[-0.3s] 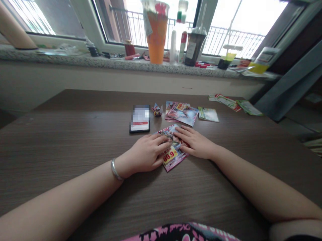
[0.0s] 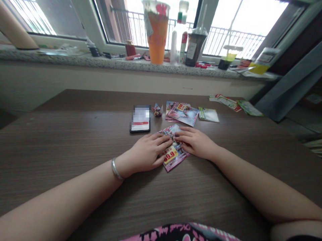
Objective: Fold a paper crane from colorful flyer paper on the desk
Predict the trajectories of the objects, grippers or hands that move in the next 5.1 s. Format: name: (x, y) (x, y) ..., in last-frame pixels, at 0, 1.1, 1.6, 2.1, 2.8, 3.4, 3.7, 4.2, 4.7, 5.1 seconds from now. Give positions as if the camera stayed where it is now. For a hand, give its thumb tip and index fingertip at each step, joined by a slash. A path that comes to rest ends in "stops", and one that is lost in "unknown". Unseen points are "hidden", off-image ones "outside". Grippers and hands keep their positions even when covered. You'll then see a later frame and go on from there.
colorful square flyer paper: (173, 147) (171, 142) (171, 134) (173, 132) (173, 132) (173, 135) (173, 136) (173, 140) stops
left hand: (167, 155)/(174, 142) (150, 141)/(150, 144) (154, 141)/(149, 143) (157, 137)/(152, 136) (157, 136)/(153, 137) (160, 138)/(162, 135) (164, 145)/(166, 145) (164, 153)/(167, 153) (166, 155)/(171, 152) (166, 154)/(170, 152)
right hand: (181, 146)/(174, 141) (189, 146)/(184, 142) (189, 139)/(189, 142) (186, 137)/(187, 133) (188, 134)/(187, 132) (188, 138)/(188, 138) (186, 145)/(185, 146) (184, 153)/(182, 152) stops

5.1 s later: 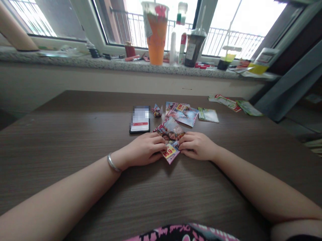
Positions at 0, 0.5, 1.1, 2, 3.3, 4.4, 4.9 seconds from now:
colorful square flyer paper: (171, 139) (170, 135) (169, 135) (166, 139) (167, 133) stops
left hand: (165, 154)/(169, 151) (169, 158)/(164, 155) (165, 144)/(161, 148) (161, 143)/(156, 147) (161, 145)/(161, 146) (164, 146)/(167, 141) (163, 146)/(167, 142)
right hand: (182, 152)/(179, 152) (178, 149)/(180, 151) (178, 149)/(176, 148) (178, 149)/(173, 147) (179, 143)/(175, 141) (178, 143)/(175, 141) (178, 143)/(177, 143)

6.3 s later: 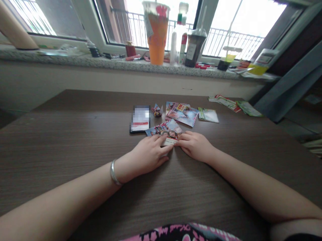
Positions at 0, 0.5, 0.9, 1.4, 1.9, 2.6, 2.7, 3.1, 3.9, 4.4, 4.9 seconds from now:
right hand: (179, 145)/(174, 144) (179, 147)/(175, 146) (182, 145)/(179, 145) (186, 144)/(184, 146) (190, 143)/(188, 145) (193, 143)/(191, 145) (193, 143)/(191, 145) (193, 139)/(193, 142) (180, 148)/(179, 147) stops

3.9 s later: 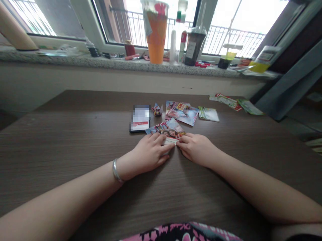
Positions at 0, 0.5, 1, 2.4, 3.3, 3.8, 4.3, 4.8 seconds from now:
colorful square flyer paper: (170, 132) (169, 133) (170, 133) (169, 135) (169, 133) (170, 133) (174, 144) (171, 141)
left hand: (169, 156)/(174, 145) (165, 154)/(171, 147) (160, 152)/(168, 149) (152, 149)/(155, 151) (164, 150)/(164, 148) (165, 155)/(171, 146) (167, 156)/(169, 151) (167, 149)/(166, 144)

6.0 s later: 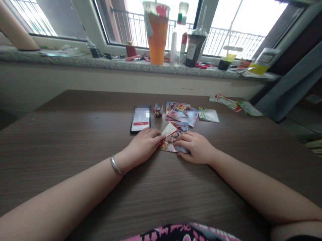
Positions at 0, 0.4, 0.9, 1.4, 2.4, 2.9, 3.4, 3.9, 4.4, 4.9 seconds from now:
colorful square flyer paper: (173, 137) (174, 137) (175, 136) (177, 137) (179, 136) (181, 136) (181, 136) (181, 136) (183, 138) (181, 135)
left hand: (163, 142)/(166, 139) (166, 150)/(169, 137) (165, 147)/(169, 138) (166, 149)/(170, 142) (166, 157)/(172, 141) (166, 161)/(175, 141) (166, 161)/(174, 141) (166, 161)/(175, 142) (165, 161)/(176, 146) (166, 160)/(178, 146)
right hand: (179, 154)/(174, 147) (180, 155)/(174, 147) (181, 151)/(180, 151) (182, 147)/(184, 150) (185, 136)/(184, 138) (185, 135)/(186, 137) (185, 134)/(187, 136) (186, 134)/(188, 136) (188, 135)/(191, 137) (179, 144)/(180, 143)

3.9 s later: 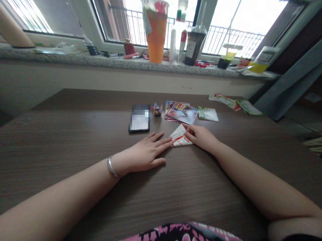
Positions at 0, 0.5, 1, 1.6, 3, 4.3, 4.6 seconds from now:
left hand: (166, 161)/(175, 142) (165, 162)/(175, 146) (166, 160)/(178, 146) (167, 154)/(171, 150) (167, 154)/(170, 152) (168, 155)/(168, 154) (166, 154)/(166, 154)
right hand: (185, 134)/(187, 136) (188, 135)/(191, 137) (179, 144)/(180, 143) (177, 144)/(179, 144) (176, 140)/(179, 140) (172, 144)/(175, 144) (171, 145)/(176, 144)

